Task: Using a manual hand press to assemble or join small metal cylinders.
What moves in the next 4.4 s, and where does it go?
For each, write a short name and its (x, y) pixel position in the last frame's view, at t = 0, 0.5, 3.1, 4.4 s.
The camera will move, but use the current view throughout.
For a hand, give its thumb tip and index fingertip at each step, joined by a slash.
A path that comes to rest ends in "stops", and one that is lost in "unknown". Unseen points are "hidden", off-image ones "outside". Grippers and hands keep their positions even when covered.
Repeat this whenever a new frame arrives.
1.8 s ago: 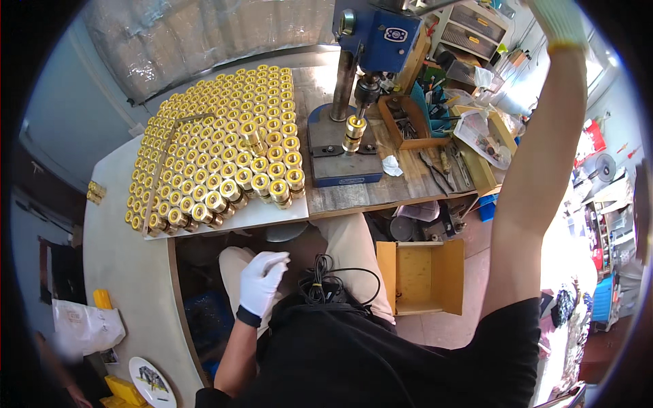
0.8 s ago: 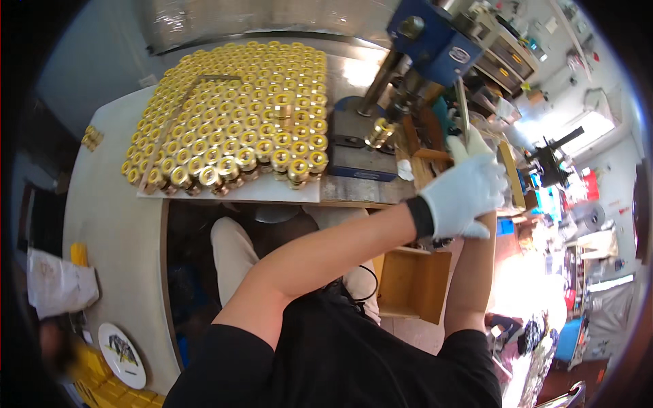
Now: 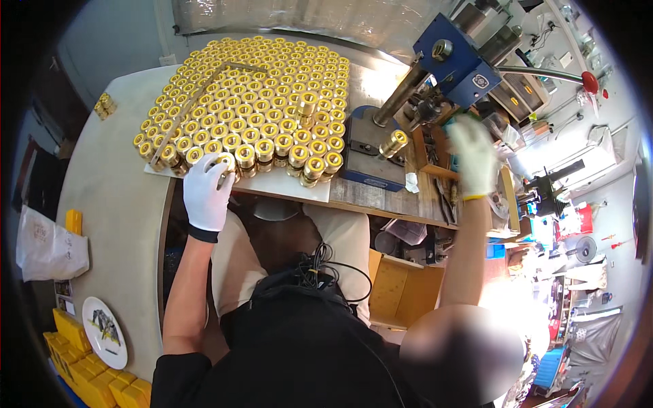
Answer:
press lever with red knob: (546, 73) (546, 73) hidden (540, 119)
brass cylinder fitting: (393, 144) (394, 143) (327, 106) (327, 106)
brass cylinder fitting: (225, 166) (218, 189) (395, 142) (395, 142)
left hand: (229, 175)/(223, 166) (219, 194)/(209, 175) (304, 243)/(308, 234) (314, 182)/(312, 173)
right hand: (452, 132)/(457, 120) (396, 140)/(410, 136) unknown

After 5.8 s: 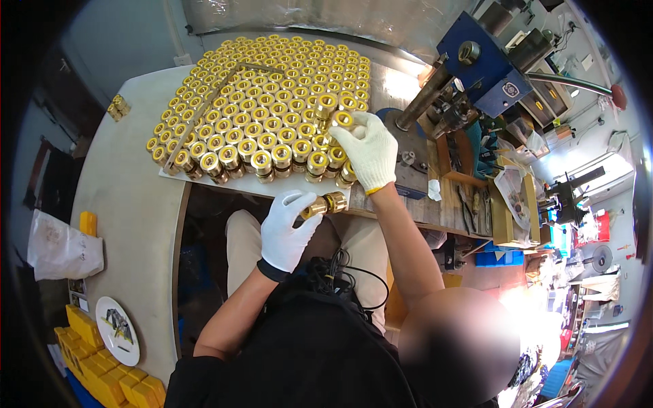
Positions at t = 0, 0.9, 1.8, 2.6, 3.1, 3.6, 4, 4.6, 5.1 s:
press lever with red knob: (576, 82) hidden hidden (502, 141) (525, 152) (575, 83) stops
brass cylinder fitting: (324, 205) (411, 138) (414, 149) (414, 149) (414, 149) (414, 149) (416, 151) (408, 152) (355, 126)
left hand: (316, 218)/(311, 195) (420, 143)/(416, 127) (330, 253)/(334, 232) (517, 255)/(525, 223) (413, 279)/(429, 245) (265, 257)/(265, 237) (292, 256)/(292, 237) (291, 256)/(293, 238) (313, 233)/(313, 208)
right hand: (335, 134)/(354, 122) (414, 197)/(408, 198) unknown

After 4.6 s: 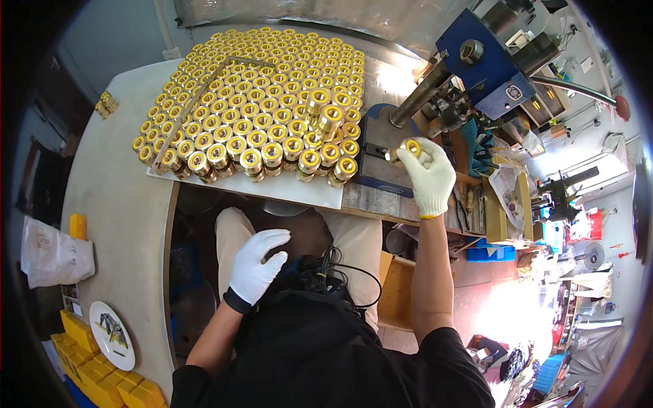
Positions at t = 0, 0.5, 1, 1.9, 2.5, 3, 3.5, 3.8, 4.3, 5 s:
brass cylinder fitting: (405, 151) (350, 124) (251, 121) (103, 146) (119, 97) (113, 92) stops
left hand: (285, 256)/(286, 238) (307, 234)/(306, 208) (365, 141)/(363, 113) (120, 142)/(108, 142) (129, 97)/(119, 100) (123, 114)/(111, 113) (145, 112)/(133, 108) (130, 111)/(126, 113) (126, 132)/(125, 128) (161, 171)/(151, 164)
right hand: (402, 148)/(413, 142) (358, 134)/(369, 121) (390, 202)/(389, 200) (389, 198)/(388, 196) (395, 207)/(395, 206) (397, 205)/(398, 205) (395, 204)/(396, 206) (391, 204)/(392, 205) (387, 200)/(388, 199) (384, 199)/(386, 197)

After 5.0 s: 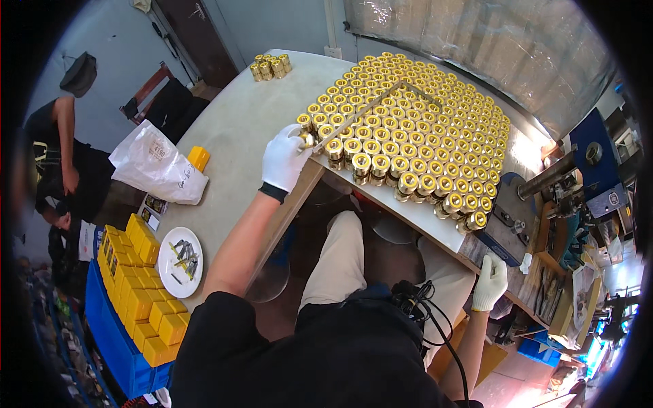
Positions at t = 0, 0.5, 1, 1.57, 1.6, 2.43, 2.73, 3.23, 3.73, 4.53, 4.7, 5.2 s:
press lever with red knob: hidden hidden hidden hidden hidden hidden (603, 247) (592, 235) (591, 243) (589, 246) (588, 236) (604, 263)
brass cylinder fitting: (306, 141) (291, 151) (459, 188) (534, 217) (535, 221) stops
L-shaped metal square ruler: (364, 111) (364, 111) (364, 111) (364, 111) (364, 111) (364, 111) (364, 111) (364, 111) (364, 111) (429, 86) (428, 88) (422, 91)
left hand: (308, 152)/(302, 141) (279, 159)/(273, 149) (437, 184)/(437, 167) (531, 215)/(530, 195) (533, 220)/(532, 200) (394, 271)/(399, 266) (432, 300)/(436, 295) (566, 342)/(578, 315) (478, 197)/(472, 179) (402, 89)/(393, 86) (398, 76)/(394, 75) (329, 144)/(329, 137)

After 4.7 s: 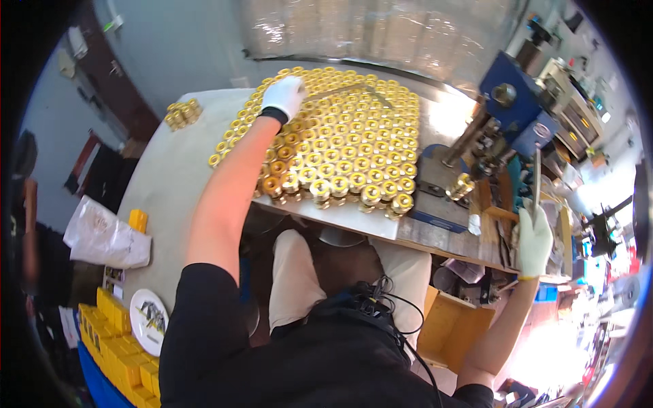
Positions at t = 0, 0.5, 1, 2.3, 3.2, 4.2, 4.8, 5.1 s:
press lever with red knob: (538, 182) (564, 202) (607, 123) (607, 123) hidden (602, 117) (554, 186) (540, 184)
brass cylinder fitting: (460, 188) (460, 188) (460, 188) (387, 150) (381, 145) stops
brass cylinder fitting: hidden hidden (249, 178) (253, 214) (448, 184) (468, 189) stops
left hand: (305, 88)/(301, 88) (249, 172)/(247, 166) (251, 183)/(245, 180) (244, 228)/(231, 213) (446, 184)/(444, 169) (338, 264)/(343, 252) (548, 299)/(562, 272) (548, 287)/(553, 263)
right hand: (526, 213)/(525, 207) (564, 237)/(570, 231) (523, 186)/(529, 177) (385, 148)/(404, 138) (443, 237)/(440, 240) unknown

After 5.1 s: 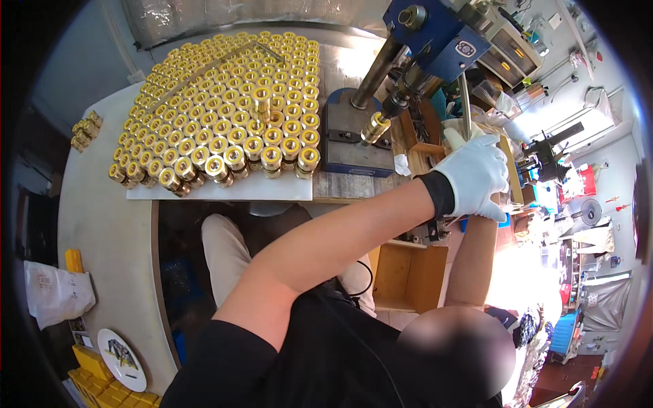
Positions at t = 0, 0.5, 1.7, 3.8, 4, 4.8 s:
press lever with red knob: (465, 107) (500, 113) (542, 40) hidden (528, 41) (467, 109)
brass cylinder fitting: (374, 128) (374, 128) (380, 129) (282, 100) stops
brass cylinder fitting: (171, 182) (171, 182) (170, 203) (378, 126) stops
left hand: (499, 218)/(499, 191) (292, 233)/(286, 212) (170, 214)/(154, 201) (255, 246)/(257, 229) (288, 248)/(290, 234) (494, 223)/(489, 191)
right hand: (464, 140)/(466, 129) (519, 157)/(526, 143) (376, 124)/(387, 118) unknown

